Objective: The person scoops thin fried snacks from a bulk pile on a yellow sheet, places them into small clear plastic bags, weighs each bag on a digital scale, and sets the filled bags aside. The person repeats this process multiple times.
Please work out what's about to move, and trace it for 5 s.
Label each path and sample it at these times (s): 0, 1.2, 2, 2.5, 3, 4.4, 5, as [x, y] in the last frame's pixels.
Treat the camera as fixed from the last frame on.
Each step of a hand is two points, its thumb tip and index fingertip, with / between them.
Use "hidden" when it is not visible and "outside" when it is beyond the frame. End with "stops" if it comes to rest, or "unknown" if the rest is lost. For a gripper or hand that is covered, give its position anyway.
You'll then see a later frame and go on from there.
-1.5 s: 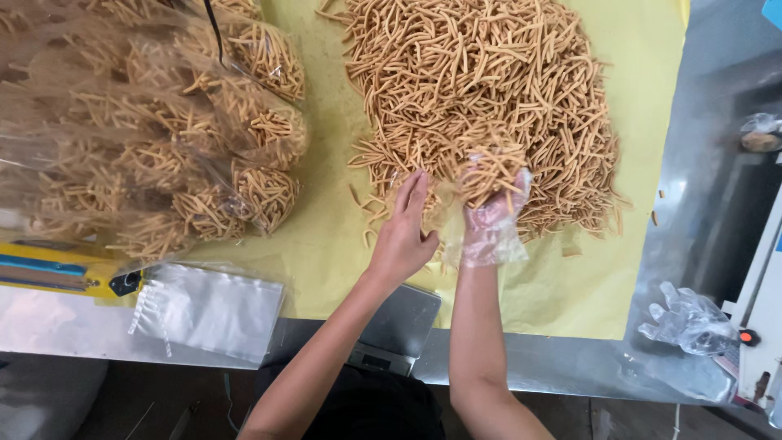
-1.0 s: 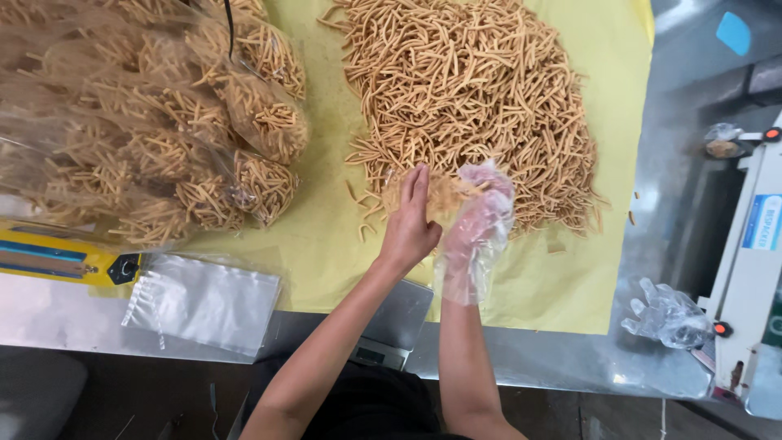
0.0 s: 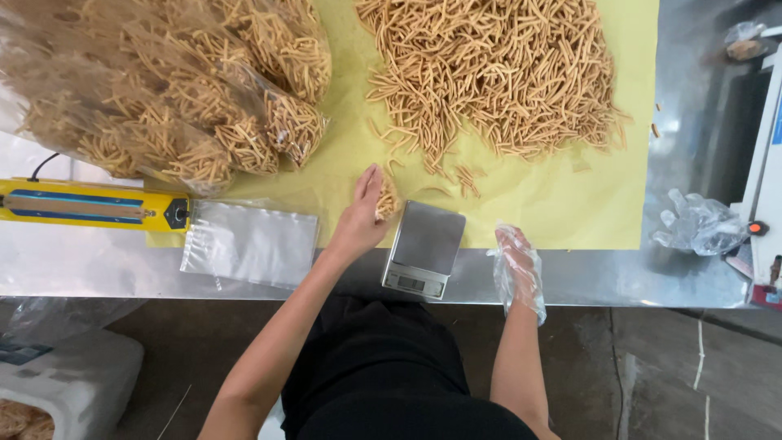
small clear plastic snack bag: [385, 199] [427, 228] [436, 235] [439, 232] [430, 227] stops
left hand: [392, 215]/[378, 165] [432, 270]/[450, 227] [438, 271]/[458, 231] [456, 276]/[483, 229] [438, 267]/[460, 232] [399, 271]/[410, 241] [397, 278]/[408, 250]
right hand: [498, 235]/[500, 231] [436, 194]/[446, 172] [450, 184]/[451, 180] [448, 186]/[449, 179] [450, 186]/[450, 180] [494, 248]/[495, 234] [464, 239]/[456, 243]

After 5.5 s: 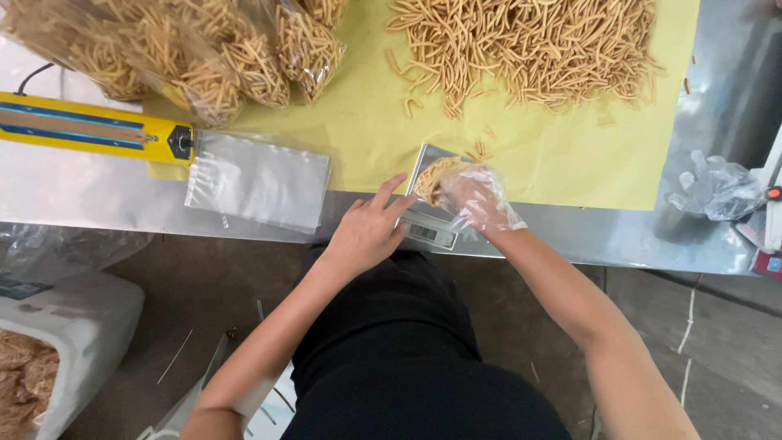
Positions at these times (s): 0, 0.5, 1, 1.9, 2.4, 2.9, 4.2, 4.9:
small clear plastic snack bag: [437, 181] [437, 181] [437, 181] [486, 206] [296, 122] outside hidden hidden
small clear plastic snack bag: hidden hidden hidden hidden hidden hidden [261, 185] [273, 167]
left hand: [402, 229]/[412, 199] [383, 231]/[391, 200] [384, 231]/[394, 199] [474, 204]/[474, 190] [209, 132]/[234, 58] outside [338, 177]/[324, 176] [269, 145]/[263, 148]
right hand: [440, 197]/[452, 193] [468, 198]/[487, 199] [563, 59]/[576, 51] [596, 182]/[600, 177] [557, 158]/[563, 148] [528, 159]/[531, 153] [489, 174]/[500, 164] [518, 178]/[517, 174]

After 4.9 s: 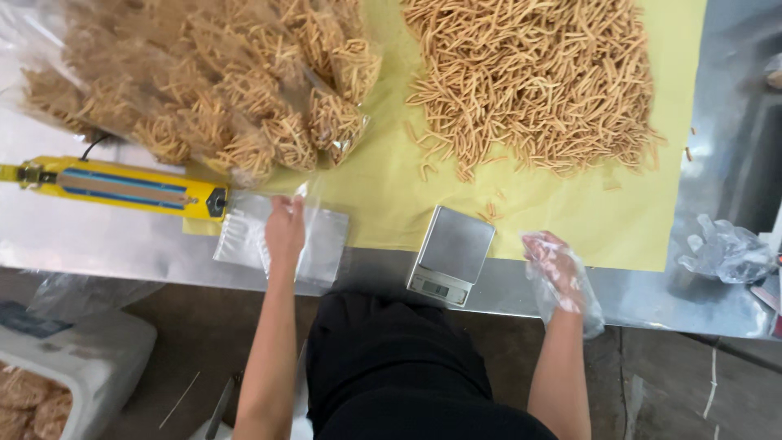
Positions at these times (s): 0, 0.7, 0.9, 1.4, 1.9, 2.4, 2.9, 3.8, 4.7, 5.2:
small clear plastic snack bag: [297, 220] [368, 201] [399, 185] [420, 183] [422, 125] [462, 105] [503, 112] [465, 120] [462, 128] [461, 154]
handful of fried snack sticks: hidden hidden hidden hidden [536, 116] [558, 120] hidden hidden hidden hidden
handful of fried snack sticks: hidden hidden hidden hidden hidden hidden hidden [491, 109] [519, 104] hidden
left hand: [296, 204]/[289, 205] [402, 141]/[397, 132] [429, 149]/[426, 136] [434, 155]/[435, 146] [450, 146]/[461, 131] [511, 136]/[518, 99] [505, 130]/[513, 81] [468, 135]/[466, 72] [488, 152]/[477, 90] [470, 167]/[465, 110]
right hand: [531, 240]/[530, 235] [619, 190]/[599, 185] [616, 166]/[595, 166] [560, 117]/[541, 114] [570, 119]/[555, 108] [604, 130]/[591, 105] [575, 110]/[586, 87] [512, 92]/[512, 91] [561, 99]/[549, 78] [526, 170]/[525, 155]

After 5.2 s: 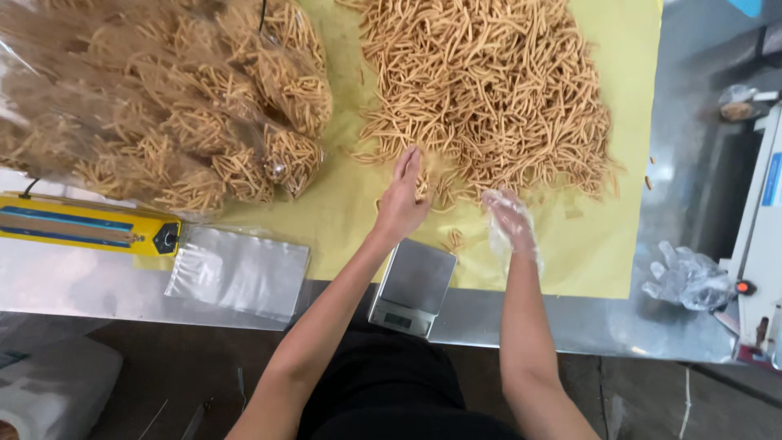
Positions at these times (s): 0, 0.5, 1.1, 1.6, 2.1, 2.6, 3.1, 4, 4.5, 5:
small clear plastic snack bag: [420, 183] [422, 204] [443, 280] [443, 261] [447, 257] [447, 257] [468, 273] [453, 278] outside outside
left hand: [427, 198]/[420, 142] [415, 220]/[423, 171] [446, 303]/[469, 258] [445, 307]/[473, 271] [445, 301]/[481, 265] [449, 292]/[472, 259] [442, 287]/[455, 254] [452, 289]/[459, 257] outside outside
right hand: [492, 193]/[491, 178] [504, 275]/[504, 269] [501, 257]/[503, 252] [510, 206]/[511, 206] [471, 186]/[474, 186] [500, 219]/[498, 218] [522, 251]/[520, 252] [518, 239]/[531, 230] [499, 255]/[503, 254] [482, 268]/[491, 259]

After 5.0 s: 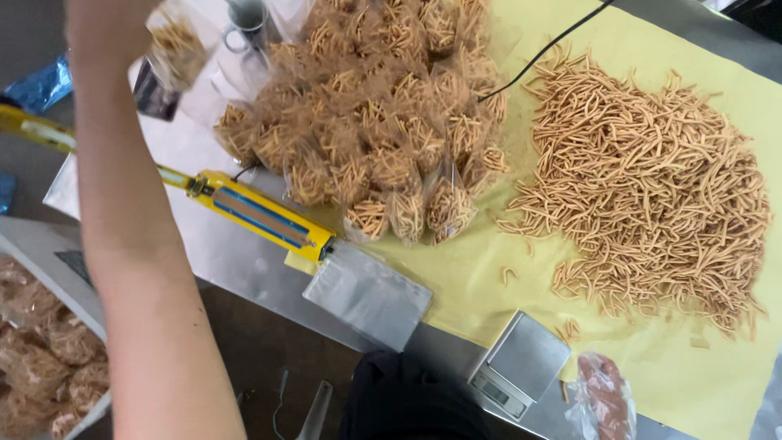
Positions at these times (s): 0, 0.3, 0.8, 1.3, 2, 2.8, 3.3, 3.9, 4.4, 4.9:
small clear plastic snack bag: [175, 51] [239, 83] hidden hidden hidden hidden hidden hidden hidden hidden
small clear plastic snack bag: hidden hidden [363, 276] [363, 276] [386, 290] [491, 234] [571, 188] [565, 191] [613, 181] [623, 206]
handful of fried snack sticks: hidden hidden hidden hidden hidden hidden [609, 227] [692, 240] [673, 238] [628, 211]
left hand: [129, 27]/[157, 9] [216, 81]/[228, 56] [418, 299]/[415, 291] [419, 323]/[408, 303] [388, 306]/[389, 298] [489, 253]/[487, 250] [550, 230]/[569, 205] [580, 235]/[593, 220] [618, 247]/[635, 189] [609, 233]/[612, 176]
right hand: [579, 360]/[588, 352] [569, 358]/[578, 346] [564, 327]/[573, 320] [562, 352]/[572, 344] [566, 347]/[567, 342] [618, 261]/[602, 249] [643, 242]/[632, 223] [735, 275]/[719, 239] [729, 267]/[716, 234] [686, 229]/[675, 202]

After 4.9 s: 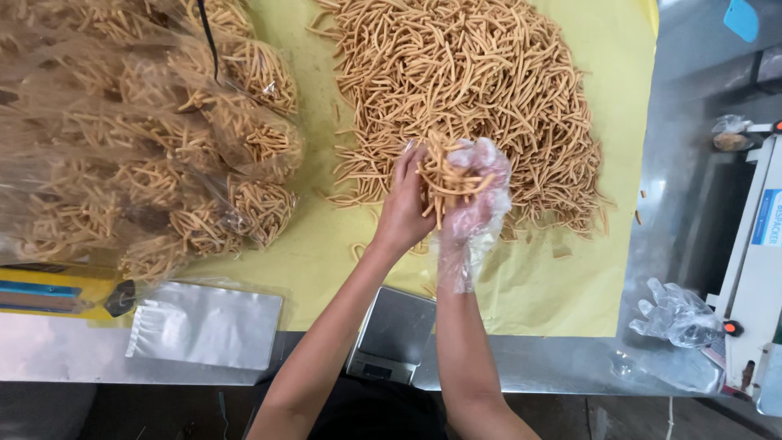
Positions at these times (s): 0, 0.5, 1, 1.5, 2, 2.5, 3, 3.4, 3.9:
small clear plastic snack bag: [428, 183] [411, 176] [426, 158] [417, 166] [417, 185] [416, 212] [386, 269] [438, 354] [461, 368]
handful of fried snack sticks: hidden hidden hidden [441, 153] [488, 164] [453, 203] hidden hidden hidden
left hand: [442, 202]/[423, 141] [411, 204]/[394, 140] [419, 188]/[402, 123] [415, 208]/[396, 144] [408, 217]/[420, 163] [415, 231]/[429, 177] [397, 280]/[399, 222] [415, 358]/[443, 312] [429, 389]/[465, 346]
right hand: [504, 185]/[499, 148] [546, 241]/[535, 213] [466, 254]/[436, 248] [465, 159]/[451, 143] [526, 160]/[513, 139] [464, 207]/[467, 180] [492, 228]/[495, 196] [504, 292]/[498, 278] [459, 318]/[465, 312]

